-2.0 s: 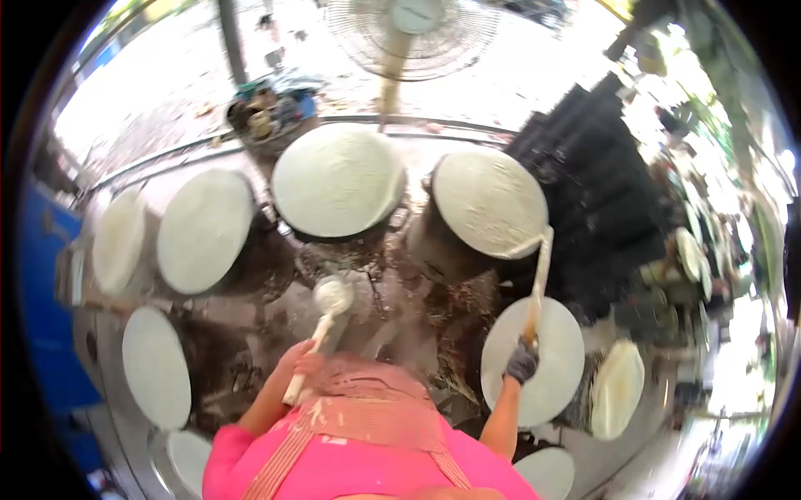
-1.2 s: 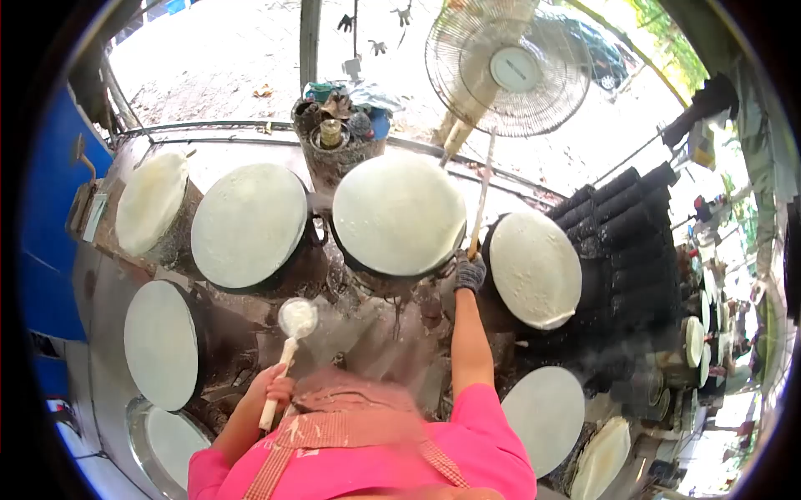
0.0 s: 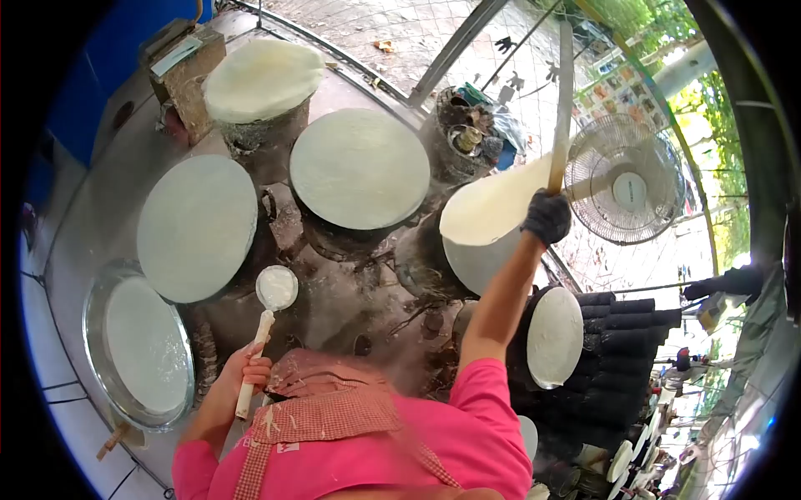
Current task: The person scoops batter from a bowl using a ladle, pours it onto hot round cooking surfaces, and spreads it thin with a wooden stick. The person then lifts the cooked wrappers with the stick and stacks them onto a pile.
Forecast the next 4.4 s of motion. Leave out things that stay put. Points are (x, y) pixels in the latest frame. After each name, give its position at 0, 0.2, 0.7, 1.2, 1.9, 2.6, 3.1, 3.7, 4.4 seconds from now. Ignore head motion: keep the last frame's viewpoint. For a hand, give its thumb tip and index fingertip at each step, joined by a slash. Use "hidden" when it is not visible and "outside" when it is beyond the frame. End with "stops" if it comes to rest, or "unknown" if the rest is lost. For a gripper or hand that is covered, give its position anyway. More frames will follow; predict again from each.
metal ladle with pale handle: (263, 330) (233, 330) (191, 335) (196, 321) (185, 358) (166, 400) hidden (86, 435) (433, 314)
long flat wooden stick: (562, 119) (530, 65) (354, 1) (207, 66) (189, 121) (156, 355) (102, 368) (139, 356) (458, 346)
thin round cooked wrapper: (497, 204) (501, 192) (431, 110) (259, 57) (263, 79) stops
left hand: (258, 343)/(266, 343) (232, 343)/(232, 349) (195, 348)/(195, 365) (205, 343)/(204, 350) (191, 371)/(192, 357) (161, 394)/(166, 393) unknown
right hand: (546, 189)/(549, 200) (540, 145)/(550, 154) (422, 39)/(435, 33) (272, 31)/(273, 27) (232, 124)/(236, 106) (162, 329)/(168, 321) (142, 369)/(145, 354) (183, 356)/(185, 351) (480, 400)/(481, 397)

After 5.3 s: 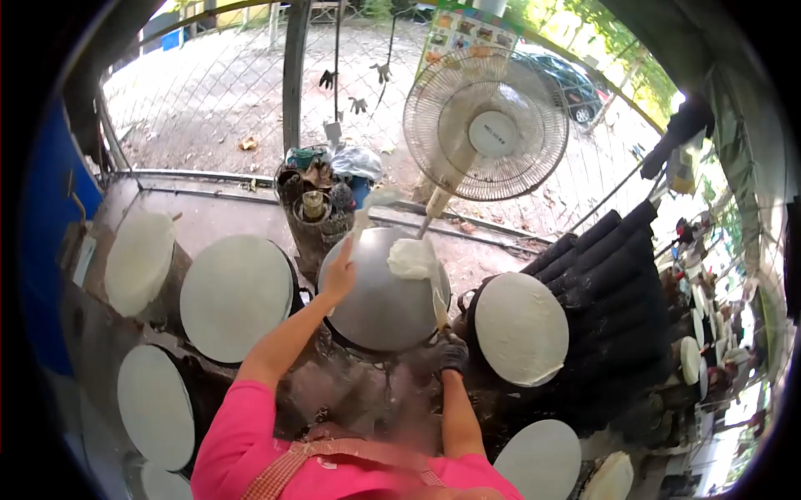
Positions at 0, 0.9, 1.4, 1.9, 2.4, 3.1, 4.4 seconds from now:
metal ladle with pale handle: (359, 225) (301, 333) (294, 350) (287, 371) (280, 391) (271, 416) (234, 445)
long flat wooden stick: (437, 290) (394, 295) (418, 275) (377, 285) (378, 305) (359, 291) (403, 339)
left hand: (348, 267)/(349, 241) (293, 368)/(290, 343) (296, 389)/(286, 365) (300, 410)/(285, 389) (300, 427)/(280, 408) (294, 448)/(271, 430) (238, 476)/(245, 459)
right hand: (440, 329)/(432, 326) (414, 317)/(418, 315) (434, 307)/(433, 309) (430, 304)/(425, 304) (438, 304)/(433, 306) (428, 279)/(429, 284) (414, 380)/(415, 384)

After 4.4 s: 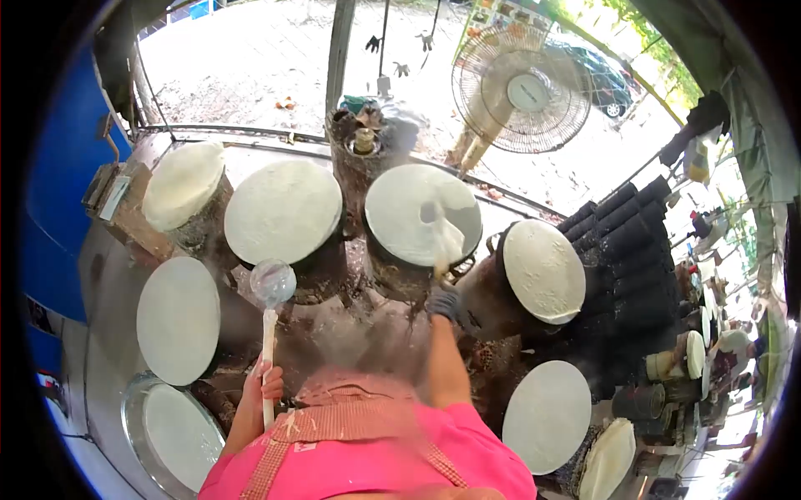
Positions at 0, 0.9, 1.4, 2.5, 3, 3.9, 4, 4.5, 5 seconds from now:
metal ladle with pale handle: (269, 327) (331, 307) (323, 314) (365, 223) (363, 251) (445, 347) (453, 346) (464, 359) (453, 376)
long flat wooden stick: (442, 250) (438, 278) (420, 225) (472, 252) (420, 246) (544, 366) (527, 355) (576, 260) (564, 334)
left hand: (265, 362)/(277, 345) (322, 332)/(321, 338) (314, 337)/(314, 342) (366, 236)/(366, 240) (366, 257)/(368, 264) (435, 349)/(443, 354) (445, 349)/(446, 355) (450, 350)/(447, 355) (440, 369)/(430, 372)
right hand: (449, 290)/(448, 297) (455, 296)/(454, 295) (455, 250)/(461, 250) (475, 282)/(478, 285) (443, 310)/(447, 313) (538, 410)/(542, 412) (526, 405)/(531, 405) (579, 287)/(576, 283) (549, 381)/(543, 386)

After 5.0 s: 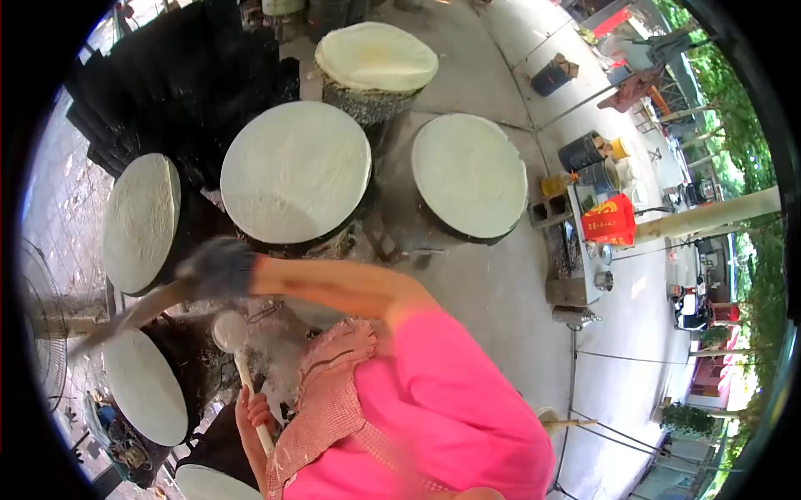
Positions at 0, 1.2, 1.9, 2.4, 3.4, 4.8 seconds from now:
metal ladle with pale handle: (244, 369) (381, 314) (388, 320) (337, 323) (313, 328) (278, 265)
long flat wooden stick: (131, 317) (516, 277) (521, 139) (525, 105) (558, 58) (327, 7)
thin round cooked wrapper: (469, 175) (469, 175) (471, 176) (485, 168) (509, 108) outside
left hand: (244, 386)/(249, 406) (371, 327)/(375, 347) (385, 337)/(397, 355) (334, 341)/(340, 361) (315, 341)/(323, 347) (281, 284)/(291, 301)
right hand: (189, 299)/(205, 283) (524, 323)/(528, 318) (524, 180)/(526, 184) (530, 159)/(538, 164) (557, 73)/(559, 76) outside

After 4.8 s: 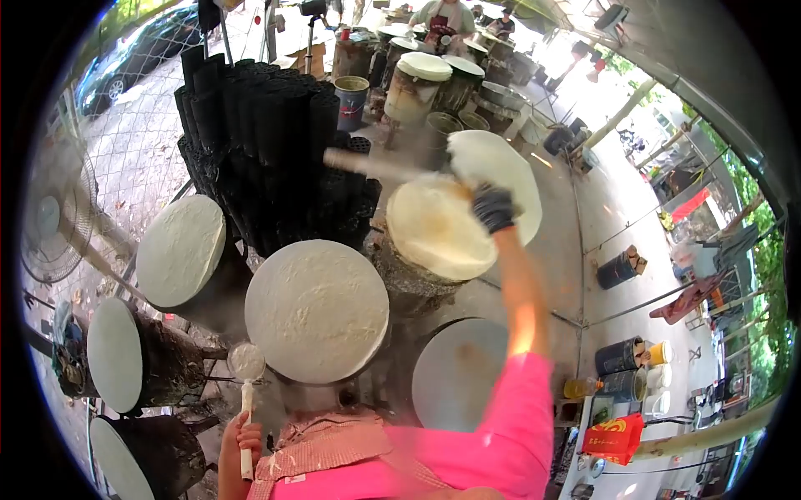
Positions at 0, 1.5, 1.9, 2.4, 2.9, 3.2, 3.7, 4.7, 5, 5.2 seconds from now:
metal ladle with pale handle: (247, 400) outside outside outside hidden hidden outside (482, 374) (415, 437) (404, 444)
long flat wooden stick: (398, 171) outside outside outside hidden outside outside (531, 401) (526, 400) (484, 394)
thin round cooked wrapper: (488, 190) hidden hidden hidden hidden (441, 225) stops
left hand: (243, 413)/(241, 431) outside outside outside unknown
right hand: (481, 194)/(485, 192) outside/(253, 499) outside outside unknown

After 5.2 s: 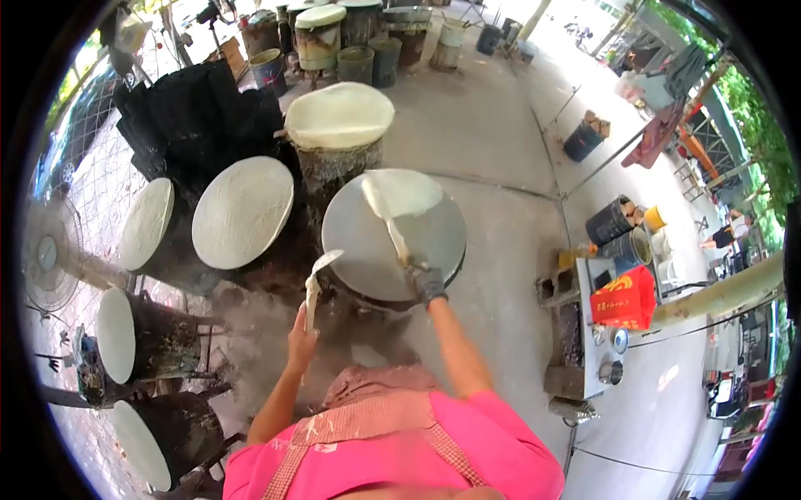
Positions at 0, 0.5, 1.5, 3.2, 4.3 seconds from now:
metal ladle with pale handle: (312, 290) (312, 298) (302, 354) (264, 404) (293, 407)
long flat wooden stick: (392, 229) (440, 217) (396, 245) (383, 299) (436, 263)
left hand: (313, 333)/(304, 306) (309, 333)/(301, 307) (327, 385)/(309, 367) (281, 432)/(265, 411) (295, 439)/(301, 437)
right hand: (423, 270)/(425, 269) (452, 256)/(450, 260) (445, 245)/(442, 247) (446, 343)/(450, 337) (446, 313)/(451, 314)

